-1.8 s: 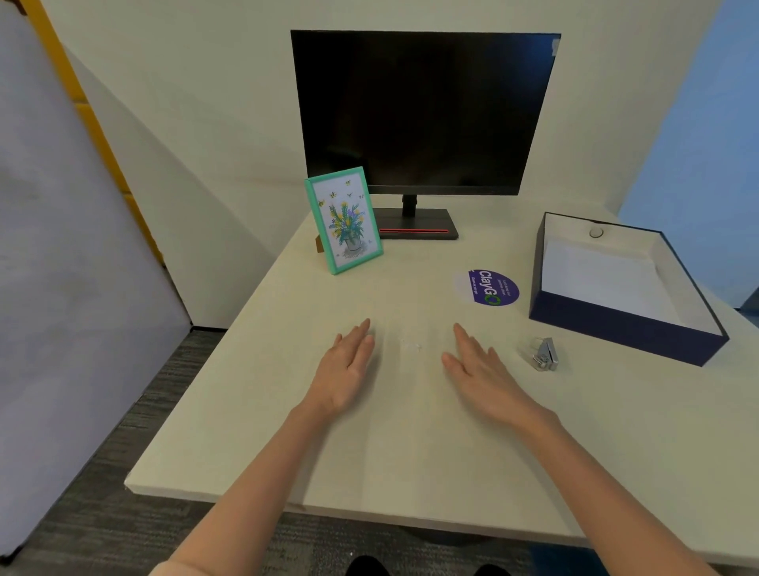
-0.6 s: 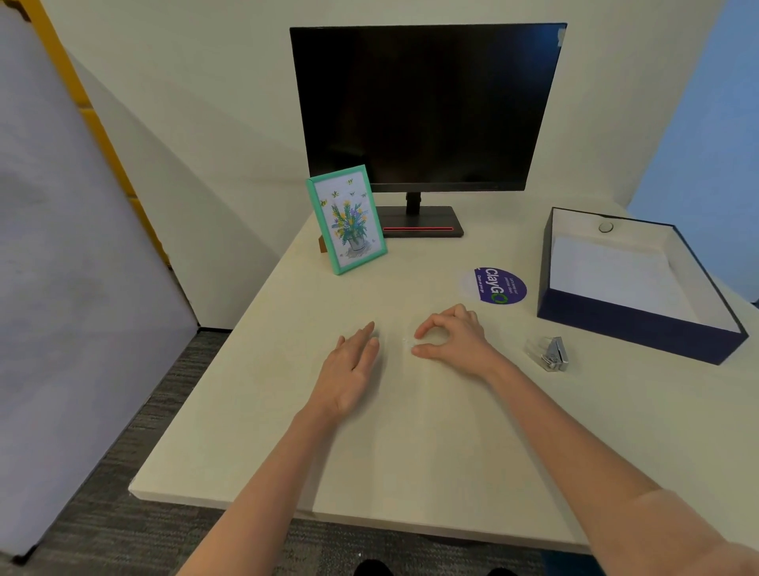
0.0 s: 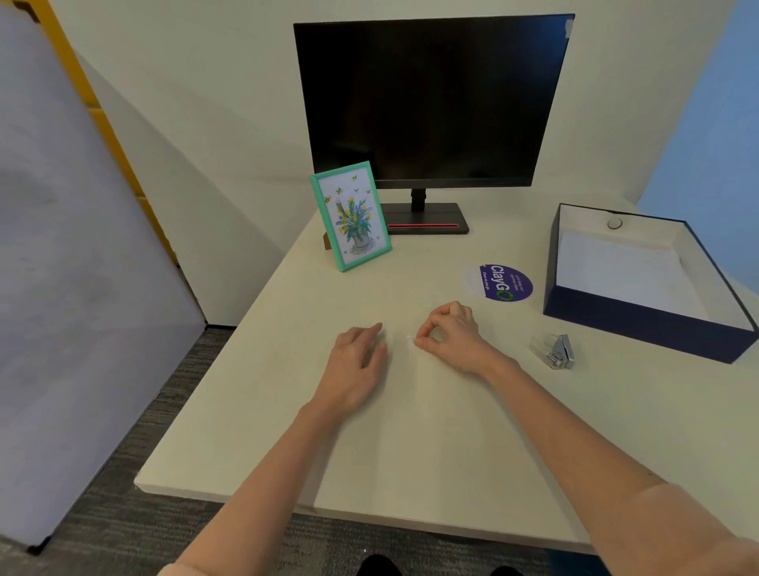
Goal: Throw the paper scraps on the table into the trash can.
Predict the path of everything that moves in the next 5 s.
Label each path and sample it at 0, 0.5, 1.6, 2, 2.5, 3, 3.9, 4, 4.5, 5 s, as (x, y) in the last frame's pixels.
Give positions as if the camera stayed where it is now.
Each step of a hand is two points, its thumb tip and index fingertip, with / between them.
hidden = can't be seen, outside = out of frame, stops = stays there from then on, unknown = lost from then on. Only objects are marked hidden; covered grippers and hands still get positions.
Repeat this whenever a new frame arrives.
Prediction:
tiny white paper scrap: (416, 341) (434, 324) hidden hidden hidden hidden hidden hidden hidden hidden
tiny white paper scrap: (409, 340) (410, 337) hidden hidden outside hidden hidden hidden hidden hidden
left hand: (381, 343)/(380, 325) (413, 338)/(407, 330) (426, 302)/(430, 305) (726, 327)/(740, 335) outside outside outside outside outside outside
right hand: (413, 338)/(417, 338) (435, 322)/(431, 322) (473, 314)/(471, 316) outside outside outside outside outside outside outside

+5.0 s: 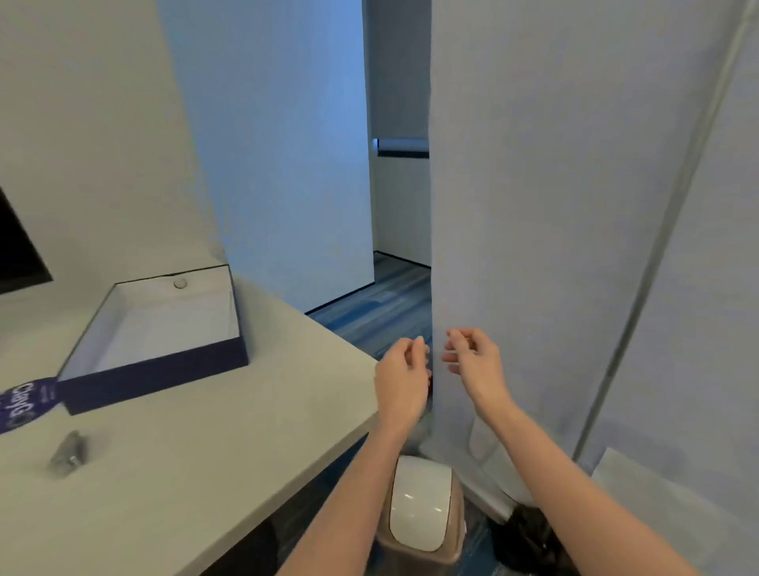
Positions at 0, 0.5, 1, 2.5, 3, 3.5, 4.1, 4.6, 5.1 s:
left hand: (420, 338)/(430, 353) outside/(5, 411) outside outside outside outside outside outside outside
right hand: (453, 332)/(445, 337) (90, 347)/(88, 353) outside outside outside outside outside outside outside

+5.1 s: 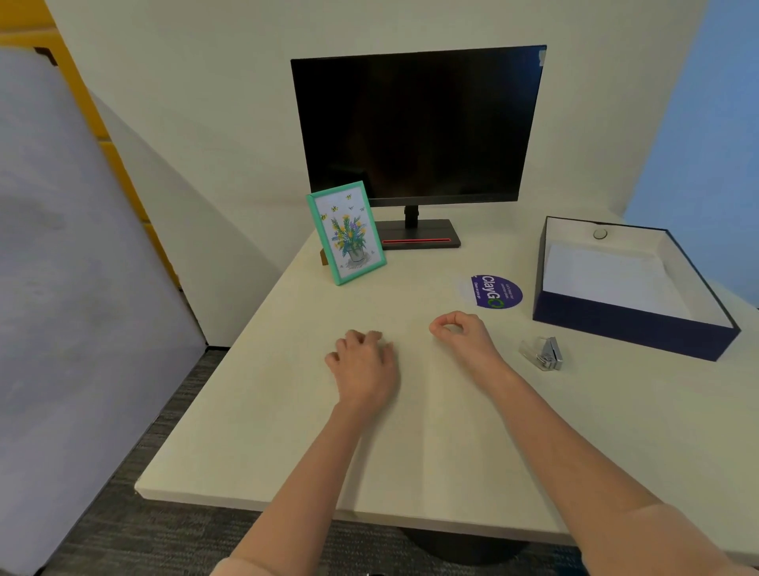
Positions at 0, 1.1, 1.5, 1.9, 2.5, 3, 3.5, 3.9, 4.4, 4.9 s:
left hand: (387, 343)/(380, 337) (404, 342)/(404, 345) (405, 340)/(403, 345) (369, 333)/(367, 334) (387, 343)/(395, 340) (401, 338)/(406, 338) (402, 336)/(407, 337) (374, 335)/(378, 340) (323, 331)/(330, 329) (402, 331)/(407, 330)
right hand: (430, 326)/(431, 327) (433, 322)/(435, 322) (434, 322)/(436, 321) (434, 320)/(436, 321) (437, 320)/(438, 319) (435, 320)/(438, 321) (434, 322)/(437, 322) (440, 320)/(441, 319) (481, 301)/(483, 300) (527, 309)/(529, 308)

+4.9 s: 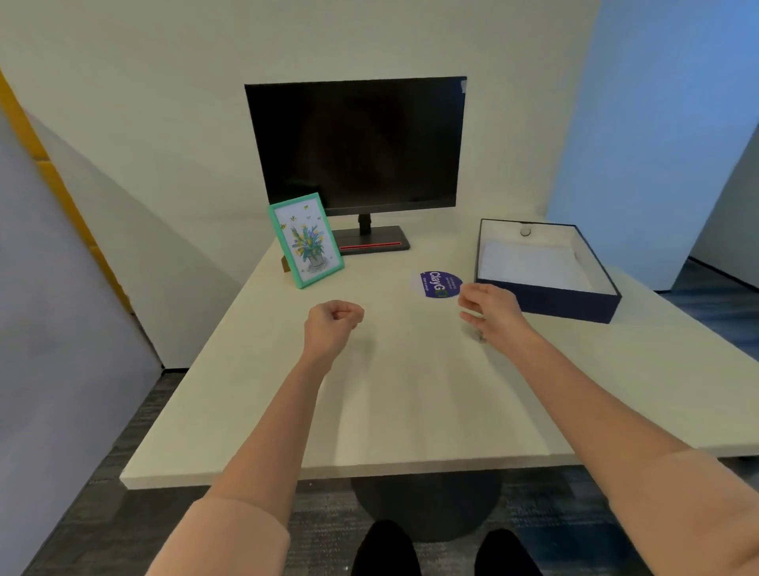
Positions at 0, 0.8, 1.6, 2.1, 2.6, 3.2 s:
white swing lid of trash can: hidden (734, 567) (734, 567) (734, 546) (733, 534) (734, 537)
left hand: (359, 318)/(363, 316) outside outside (714, 552)/(719, 555) (699, 539)/(710, 549) (701, 534)/(703, 538)
right hand: (460, 291)/(461, 290) outside outside (741, 563)/(739, 561) (735, 568)/(721, 562) (735, 563)/(728, 562)

